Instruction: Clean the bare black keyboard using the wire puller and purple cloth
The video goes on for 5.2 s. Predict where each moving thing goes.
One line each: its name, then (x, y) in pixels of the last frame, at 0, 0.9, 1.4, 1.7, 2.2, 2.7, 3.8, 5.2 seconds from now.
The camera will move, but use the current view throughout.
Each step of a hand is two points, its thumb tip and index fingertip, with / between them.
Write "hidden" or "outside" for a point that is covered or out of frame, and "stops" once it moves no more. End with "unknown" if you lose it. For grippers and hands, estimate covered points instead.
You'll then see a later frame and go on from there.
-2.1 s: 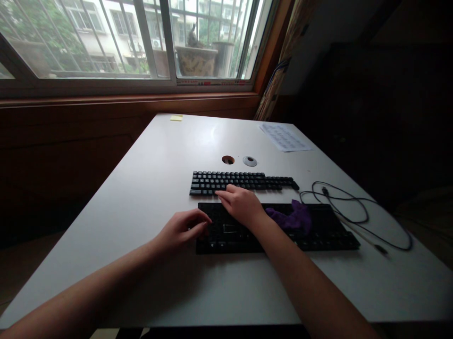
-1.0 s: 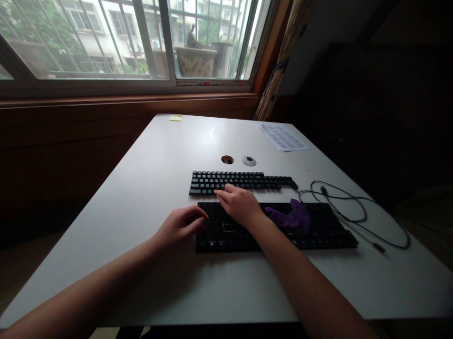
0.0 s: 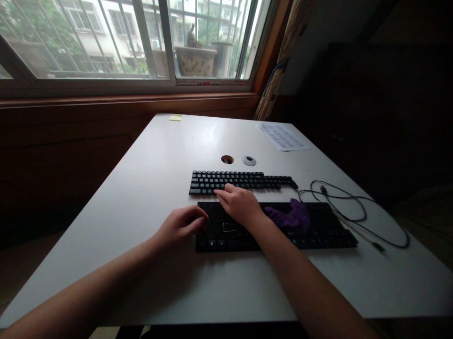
left hand: (204, 220)/(207, 221) (204, 220)/(207, 221) (204, 220)/(208, 221) (204, 220)/(207, 222) (204, 221)/(208, 221) (205, 220)/(208, 222) (203, 220)/(206, 220) (208, 230)/(211, 226)
right hand: (219, 197)/(215, 192) (219, 196)/(215, 192) (219, 197)/(215, 193) (219, 197)/(215, 193) (218, 197)/(214, 193) (219, 197)/(215, 192) (248, 230)/(246, 225) (235, 233)/(227, 228)

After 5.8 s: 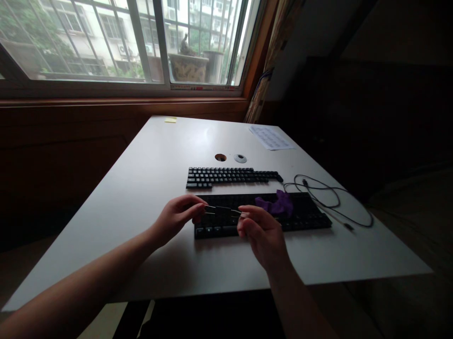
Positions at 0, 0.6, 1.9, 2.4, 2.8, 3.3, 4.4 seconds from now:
wire keycap puller: (234, 213) (259, 212) (252, 211) (249, 208) (237, 208) (235, 210) (236, 220)
black keycap: hidden hidden (234, 220) (227, 217) (211, 215) (210, 216) (207, 216)
left hand: (204, 206)/(206, 207) (205, 215)/(212, 213) (204, 221)/(211, 221) (208, 221)/(212, 218) (209, 221)/(210, 213) (208, 221)/(208, 218) (207, 220)/(204, 219)
right hand: (245, 219)/(241, 207) (273, 205)/(265, 207) (254, 200)/(255, 210) (261, 197)/(257, 204) (251, 198)/(245, 204) (249, 200)/(242, 205) (252, 228)/(248, 222)

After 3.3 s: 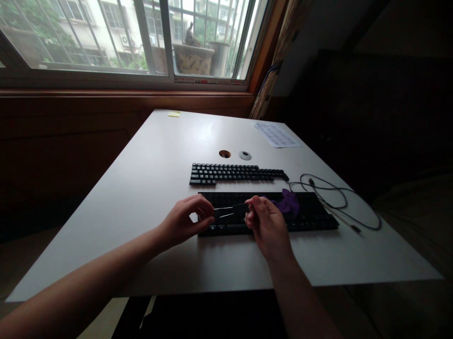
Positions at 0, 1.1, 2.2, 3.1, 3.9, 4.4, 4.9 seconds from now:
wire keycap puller: (241, 208) (244, 220) (236, 224) (236, 218) (239, 225) (240, 231) (242, 238)
black keycap: (214, 214) (212, 214) (213, 212) (213, 214) (219, 218) (220, 220) (219, 222)
right hand: (256, 199)/(249, 204) (260, 229)/(257, 222) (232, 224)/(221, 212) (229, 218)/(219, 205) (222, 224)/(220, 213) (220, 228)/(218, 216) (222, 229)/(220, 217)

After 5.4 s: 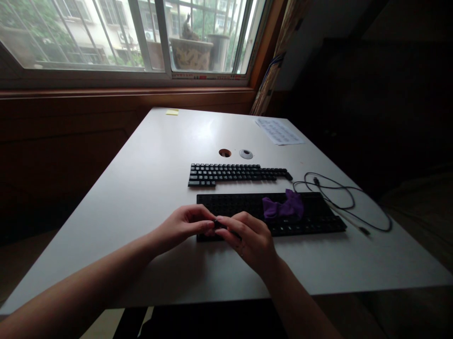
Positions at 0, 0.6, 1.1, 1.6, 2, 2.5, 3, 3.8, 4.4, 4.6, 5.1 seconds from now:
wire keycap puller: (239, 239) (232, 214) (229, 204) (226, 196) (224, 191) (223, 191) (223, 190) (223, 190) (223, 191) (223, 191) (233, 183)
black keycap: (217, 225) (218, 207) (221, 187) (220, 187) stops
left hand: (214, 225)/(216, 224) (210, 212)/(213, 212) (202, 200)/(204, 205) stops
right hand: (223, 233)/(218, 220) (225, 212)/(220, 205) (224, 189)/(222, 185) (226, 186)/(222, 183) (229, 191)/(221, 185) (226, 192)/(220, 184) (226, 192)/(220, 184) (226, 192)/(219, 184) (226, 192)/(219, 183) (226, 192)/(219, 183) (233, 181)/(227, 177)

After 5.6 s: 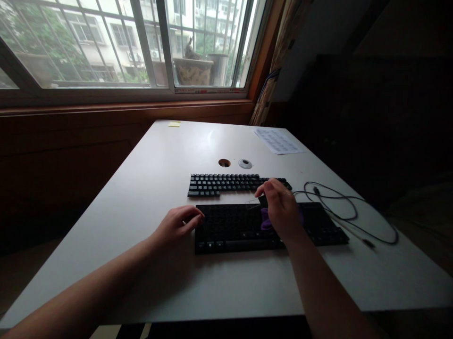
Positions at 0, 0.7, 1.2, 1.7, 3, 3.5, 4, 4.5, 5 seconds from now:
wire keycap puller: (263, 201) (258, 226) (259, 220) (258, 220) (260, 222) (245, 224) (237, 229) (249, 213) (233, 226)
black keycap: hidden hidden hidden (244, 237) (243, 233) (219, 233) (212, 235) (210, 232) (212, 238)
left hand: (202, 218)/(204, 221) (202, 221)/(205, 222) (201, 221)/(205, 222) (201, 221)/(205, 223) (200, 224)/(205, 223) (212, 237)/(216, 232) (213, 240)/(213, 236) (208, 235)/(212, 232) (211, 240)/(213, 237)
right hand: (267, 185)/(259, 199) (244, 216)/(256, 233) (247, 214)/(254, 231) (251, 208)/(250, 224) (260, 203)/(255, 220) (252, 209)/(242, 220) (241, 215)/(231, 224) (254, 206)/(245, 209) (234, 227)/(223, 221)

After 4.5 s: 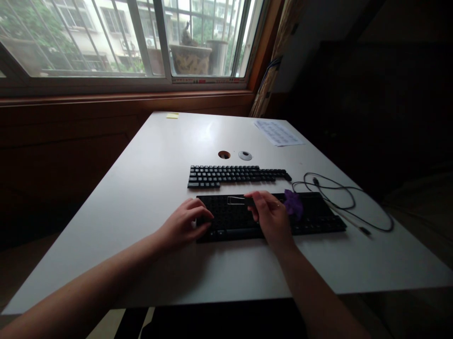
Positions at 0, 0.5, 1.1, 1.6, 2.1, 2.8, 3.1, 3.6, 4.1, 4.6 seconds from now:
wire keycap puller: (250, 201) (233, 215) (225, 210) stops
purple cloth: (292, 205) (292, 205) (292, 205) (292, 205) (292, 205) (292, 205) (290, 200) (287, 199) (236, 212) (234, 208)
black keycap: (210, 221) (213, 227) (214, 223) (216, 226) (216, 227) (217, 227) (210, 219) (209, 218) (212, 221) (211, 223)
left hand: (209, 223)/(213, 221) (212, 229)/(213, 225) (211, 227)/(213, 205) (212, 230)/(213, 203) (213, 225)/(214, 214) (214, 229)/(214, 227) (208, 224)/(206, 221) (205, 222)/(205, 219) (206, 225)/(208, 223) (209, 226)/(209, 224)
right hand: (255, 194)/(246, 198) (235, 216)/(223, 210) (231, 220)/(223, 215) (224, 229)/(216, 219) (220, 237)/(216, 224) (221, 235)/(220, 224) (257, 196)/(255, 198) (262, 201)/(263, 204) (227, 220)/(221, 215) (220, 228)/(212, 218)

